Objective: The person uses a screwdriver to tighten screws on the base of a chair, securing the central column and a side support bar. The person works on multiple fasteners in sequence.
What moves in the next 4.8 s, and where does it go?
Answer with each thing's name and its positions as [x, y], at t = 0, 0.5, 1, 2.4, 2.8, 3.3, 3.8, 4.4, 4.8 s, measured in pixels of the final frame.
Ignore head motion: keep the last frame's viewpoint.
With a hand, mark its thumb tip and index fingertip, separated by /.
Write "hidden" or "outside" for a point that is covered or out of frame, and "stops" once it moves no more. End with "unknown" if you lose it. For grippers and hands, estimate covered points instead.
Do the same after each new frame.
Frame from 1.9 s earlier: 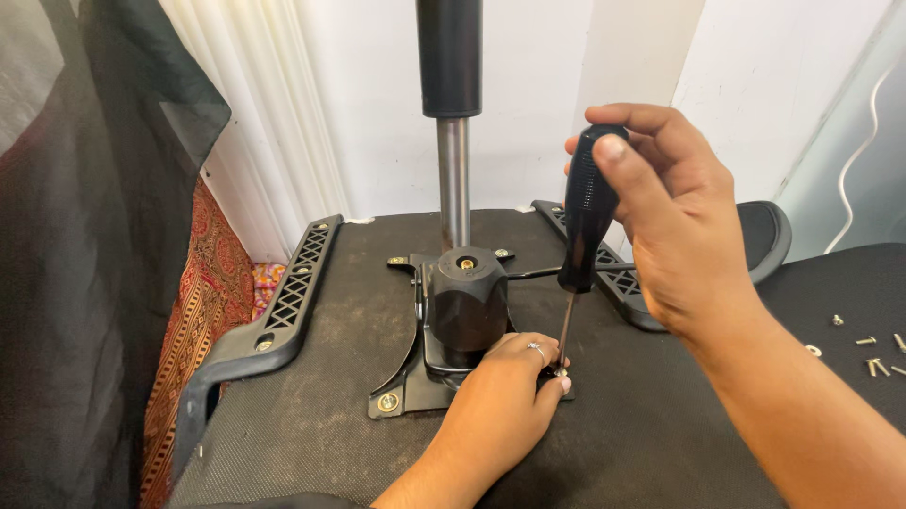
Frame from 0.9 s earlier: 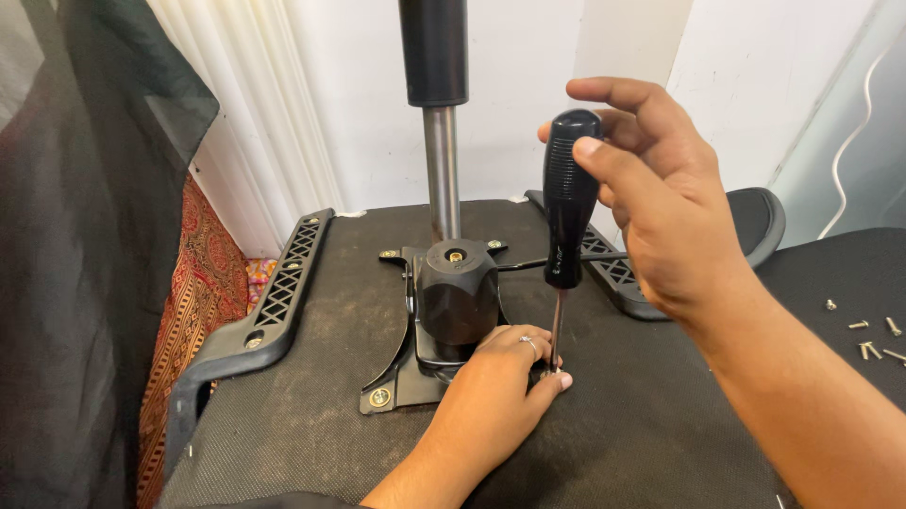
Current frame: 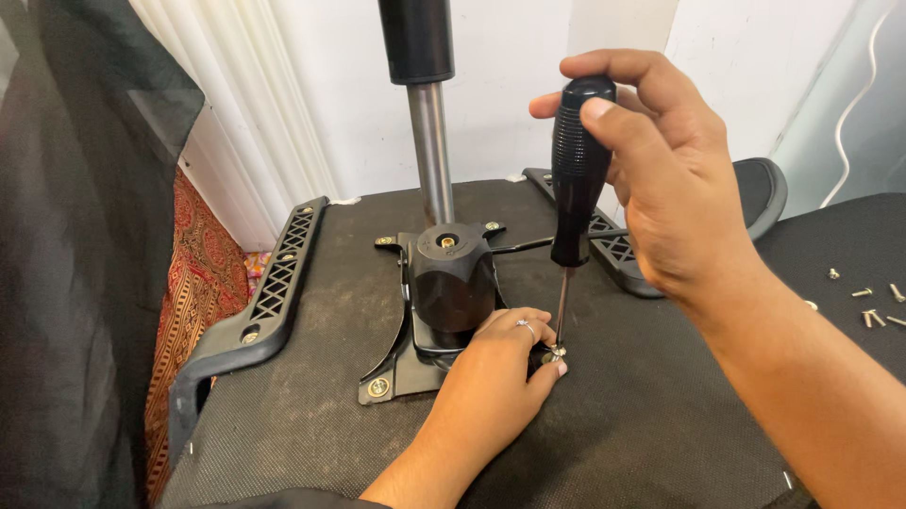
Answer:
black-handled screwdriver: [573, 219] [580, 220] [602, 218] [589, 226] [588, 223] [602, 220] [611, 222] [582, 225] [577, 223]
right hand: [590, 105]/[569, 62] [614, 116]/[593, 72] [658, 126]/[631, 68] [593, 143]/[610, 68] [642, 138]/[623, 74] [645, 116]/[640, 53] [606, 130]/[650, 51] [568, 154]/[596, 75] [601, 138]/[593, 76]

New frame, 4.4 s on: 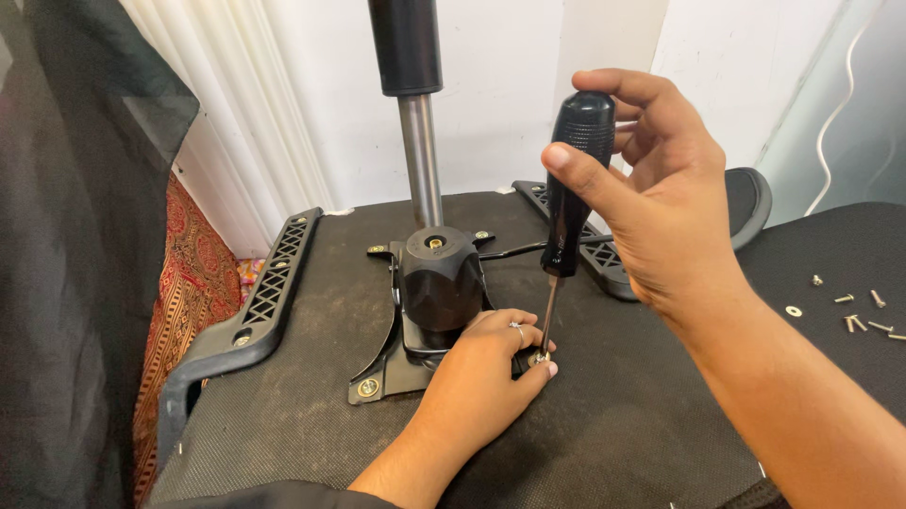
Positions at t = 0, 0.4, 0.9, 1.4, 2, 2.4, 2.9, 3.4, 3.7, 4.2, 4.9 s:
right hand: [550, 160]/[577, 85] [581, 145]/[574, 86] [559, 176]/[572, 75] [565, 159]/[583, 83] [547, 162]/[567, 84] [569, 147]/[565, 76] [591, 148]/[572, 83] [598, 154]/[574, 79] [552, 172]/[564, 88] [538, 164]/[560, 86] [549, 167]/[570, 86]

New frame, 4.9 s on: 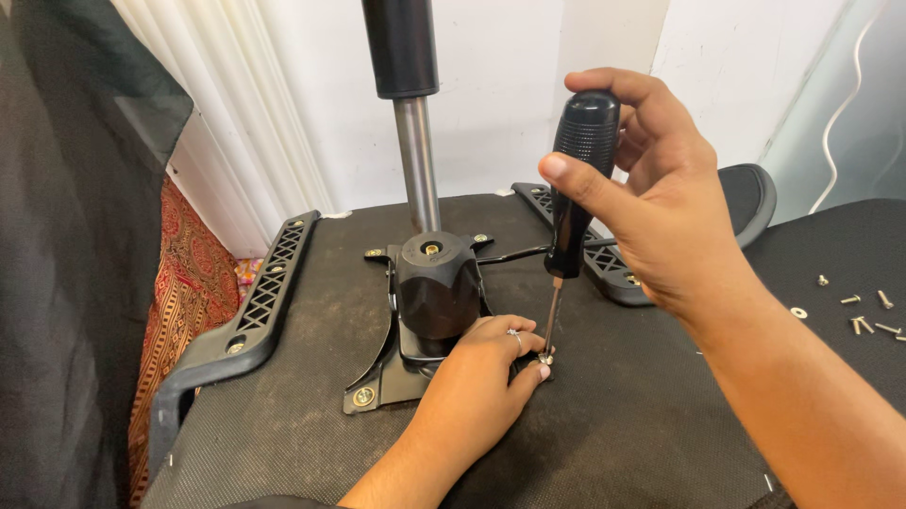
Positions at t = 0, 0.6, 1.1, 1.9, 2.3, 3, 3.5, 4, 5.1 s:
black-handled screwdriver: [569, 232] [573, 234] [572, 234] [557, 239] stops
right hand: [546, 172]/[568, 88] [556, 169]/[592, 82] [583, 156]/[603, 78] [546, 177]/[556, 86] [535, 167]/[543, 85] [541, 171]/[561, 89] [523, 180]/[560, 78] [543, 173]/[571, 80] [577, 150]/[570, 94]

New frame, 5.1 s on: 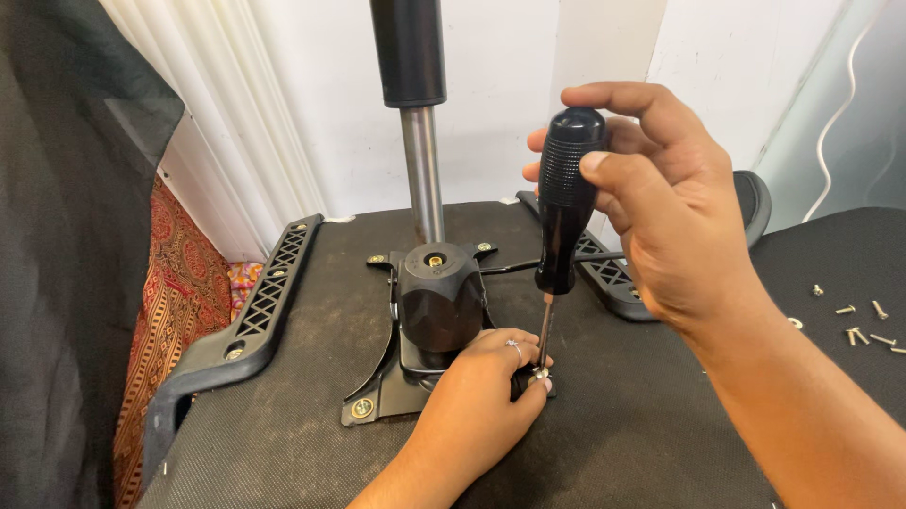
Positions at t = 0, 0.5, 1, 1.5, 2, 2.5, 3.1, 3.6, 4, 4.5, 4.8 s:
right hand: [584, 163]/[576, 105] [593, 172]/[588, 97] [607, 157]/[587, 96] [561, 155]/[559, 85] [570, 176]/[585, 101] [556, 182]/[582, 107] [541, 184]/[571, 101] [600, 162]/[584, 101] [597, 160]/[593, 79] [562, 172]/[588, 83] [583, 165]/[597, 88]

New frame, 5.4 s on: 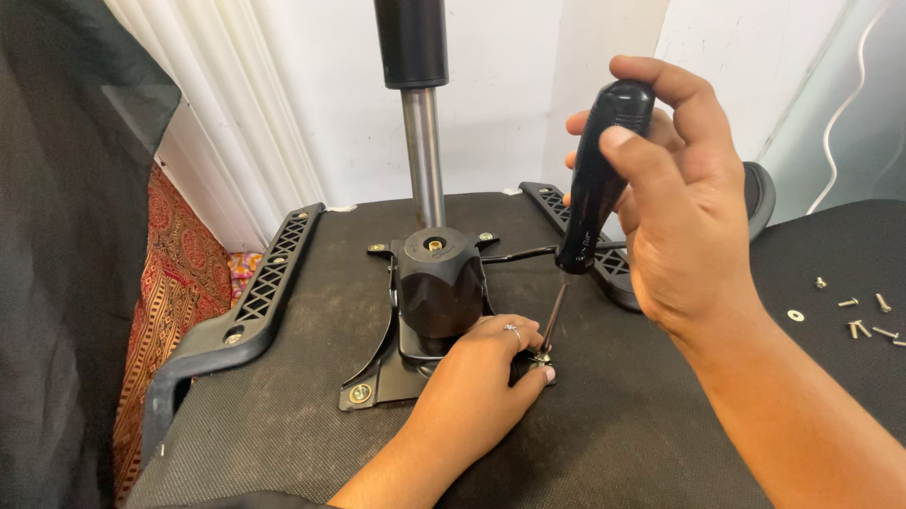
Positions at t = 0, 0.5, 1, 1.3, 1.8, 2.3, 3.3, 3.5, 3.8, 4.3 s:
black-handled screwdriver: [583, 229] [581, 227] [580, 228] [581, 228] [580, 233] [579, 237] [564, 244] [556, 244] [550, 239] [549, 241]
left hand: [549, 375]/[538, 350] [549, 375]/[541, 355] [551, 378]/[540, 367] [555, 380]/[536, 367] [555, 383]/[539, 366] [555, 382]/[540, 362] [548, 379]/[542, 364] [539, 373]/[540, 357] [539, 372]/[537, 357] [547, 382]/[532, 371]
right hand: [614, 143]/[623, 71] [620, 155]/[631, 54] [602, 140]/[614, 65] [606, 142]/[623, 67] [628, 151]/[625, 66] [581, 153]/[603, 80] [615, 156]/[597, 80] [572, 159]/[586, 106] [551, 161]/[566, 97] [537, 161]/[558, 104]

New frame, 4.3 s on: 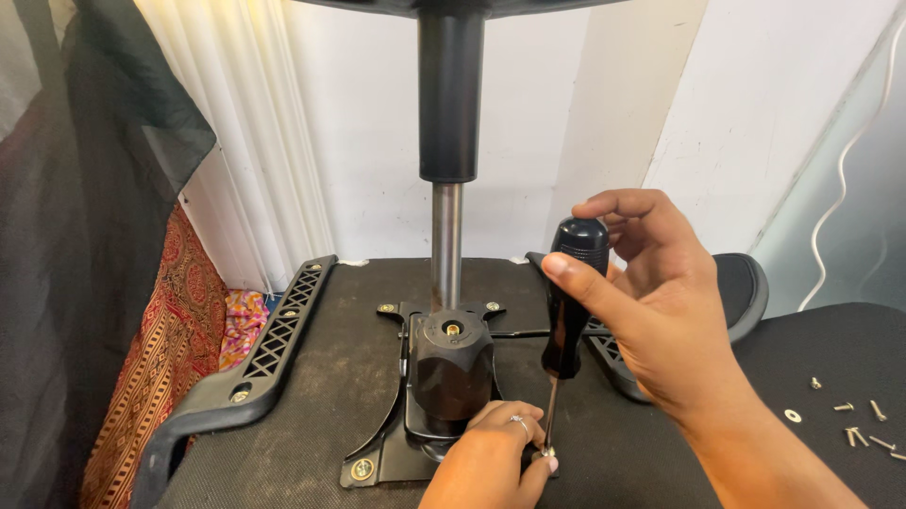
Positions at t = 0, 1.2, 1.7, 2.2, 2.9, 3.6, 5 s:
black-handled screwdriver: [565, 341] [552, 352] [535, 353] [674, 333] [701, 465] [664, 477] [635, 498]
silver screw: [546, 452] [537, 464] [535, 463] [544, 454] [537, 456] [534, 438] [549, 421]
flat metal washer: hidden hidden hidden hidden [555, 427] [563, 432] [546, 408]
left hand: [548, 468]/[533, 455] [555, 479]/[537, 442] [549, 470]/[539, 440] [559, 468]/[550, 459] [547, 463]/[551, 440] [536, 436]/[534, 421] [541, 425]/[536, 385]
right hand: [558, 265]/[579, 214] [551, 263]/[561, 221] [531, 282]/[536, 225] [691, 214]/[720, 188] [590, 367]/[597, 328] [559, 433]/[557, 383] [565, 399]/[568, 365]

